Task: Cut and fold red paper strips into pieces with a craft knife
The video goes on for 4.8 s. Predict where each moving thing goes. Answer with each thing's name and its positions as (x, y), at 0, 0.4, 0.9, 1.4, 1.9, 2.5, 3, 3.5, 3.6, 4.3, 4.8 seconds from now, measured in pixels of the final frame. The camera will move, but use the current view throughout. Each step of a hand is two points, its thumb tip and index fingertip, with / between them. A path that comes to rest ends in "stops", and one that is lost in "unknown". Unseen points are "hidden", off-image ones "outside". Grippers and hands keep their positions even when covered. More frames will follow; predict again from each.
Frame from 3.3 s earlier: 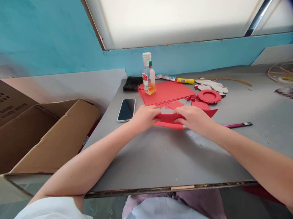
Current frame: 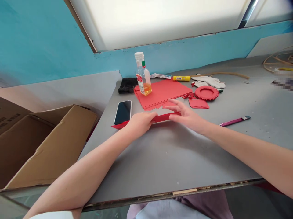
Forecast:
stack of red paper strips: (153, 119) (169, 124) (168, 120) (168, 122) (166, 121) (172, 117) (172, 101) (165, 102) (166, 100) (166, 104) (164, 102)
left hand: (153, 120)/(156, 121) (144, 125)/(148, 119) (151, 126)/(146, 111) (149, 127)/(146, 109) (147, 125)/(148, 115) (156, 127)/(162, 116) (184, 115)/(185, 113) (175, 114)/(175, 110) (176, 114)/(175, 110) (178, 118)/(174, 119) (178, 114)/(172, 116)
right hand: (174, 111)/(170, 99) (187, 122)/(185, 122) (184, 120)/(183, 113) (183, 125)/(180, 123) (183, 124)/(180, 118) (193, 108)/(184, 112) (169, 83)/(152, 75) (160, 89)/(152, 95) (163, 81)/(155, 89) (165, 91)/(152, 94) (158, 82)/(150, 87)

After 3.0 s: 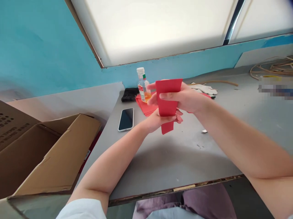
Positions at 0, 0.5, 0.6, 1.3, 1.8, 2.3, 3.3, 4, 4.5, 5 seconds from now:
stack of red paper strips: (168, 106) (163, 108) (163, 106) (163, 109) (162, 107) (166, 104) (165, 107) (167, 96) (163, 89) (163, 109)
left hand: (178, 117)/(179, 115) (172, 118)/(172, 114) (172, 117)/(172, 114) (174, 120)/(171, 122) (174, 117)/(170, 120) (172, 111)/(170, 121) (170, 113)/(167, 120) (161, 111)/(162, 113) (150, 99)/(155, 99) (169, 107)/(175, 114)
right hand: (163, 93)/(151, 87) (157, 97)/(152, 102) (159, 91)/(154, 97) (161, 98)/(151, 101) (156, 92)/(150, 96) (162, 84)/(158, 91) (174, 86)/(171, 86) (184, 81)/(183, 82) (190, 74)/(191, 73) unknown

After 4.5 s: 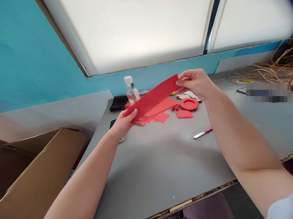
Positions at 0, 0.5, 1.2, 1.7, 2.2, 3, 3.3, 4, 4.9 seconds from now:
stack of red paper strips: (151, 99) (152, 120) (137, 124) (138, 126) (138, 127) (141, 123) (142, 127) (146, 123) (156, 101)
left hand: (138, 110)/(144, 109) (158, 118)/(165, 124) (115, 96)/(147, 101) (122, 96)/(146, 102) (123, 96)/(145, 102) (133, 100)/(150, 110) (129, 100)/(147, 108) (145, 108)/(159, 123) (139, 113)/(145, 113)

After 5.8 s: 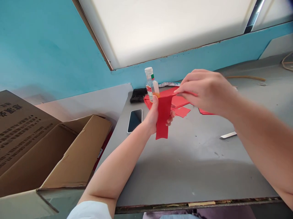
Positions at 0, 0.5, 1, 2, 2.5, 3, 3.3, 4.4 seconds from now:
stack of red paper strips: (164, 109) (159, 115) (159, 116) (161, 116) (160, 116) (162, 114) (169, 119) (171, 122)
left hand: (153, 94)/(174, 108) (142, 89)/(167, 96) (143, 88)/(166, 98) (145, 89)/(166, 99) (145, 89)/(167, 99) (150, 88)/(170, 106) (163, 94)/(184, 112) (181, 118)/(188, 115)
right hand: (183, 91)/(180, 98) (168, 106)/(167, 113) (168, 106)/(165, 114) (168, 106)/(167, 115) (168, 108)/(164, 116) (169, 99)/(165, 99) (172, 105)/(174, 109) (172, 101)/(180, 109)

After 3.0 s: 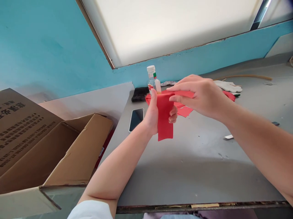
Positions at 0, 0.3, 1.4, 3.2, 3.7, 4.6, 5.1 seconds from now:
stack of red paper strips: (165, 113) (172, 118) (174, 121) (171, 100) (166, 89) (171, 120) (161, 118)
left hand: (153, 87)/(173, 105) (166, 93)/(188, 112) (184, 118)/(192, 115) (165, 104)/(169, 92) (161, 93)/(161, 92) (162, 92)/(184, 105) (145, 86)/(169, 89)
right hand: (173, 98)/(168, 98) (175, 104)/(177, 108) (175, 100)/(183, 109) (183, 88)/(176, 94) (180, 83)/(178, 89) (173, 101)/(168, 101) (166, 110)/(162, 112)

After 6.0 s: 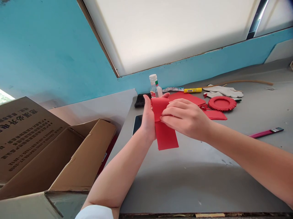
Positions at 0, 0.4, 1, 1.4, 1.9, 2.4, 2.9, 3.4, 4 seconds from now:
stack of red paper strips: (164, 125) (164, 125) (164, 126) (166, 125) (172, 127) (173, 126) (174, 125) (168, 114) (171, 98)
left hand: (145, 94)/(172, 103) (144, 94)/(173, 103) (159, 95)/(171, 95) (176, 113)/(175, 115) (181, 118)/(186, 119) (181, 119)/(187, 121) (182, 120)/(186, 121) (169, 111)/(169, 111) (165, 101)/(167, 101)
right hand: (168, 116)/(166, 122) (167, 117)/(165, 122) (166, 121)/(166, 125) (175, 104)/(171, 105) (179, 110)/(179, 111) (176, 105)/(177, 109) (178, 101)/(177, 105) (179, 105)/(179, 109) (186, 93)/(174, 93)

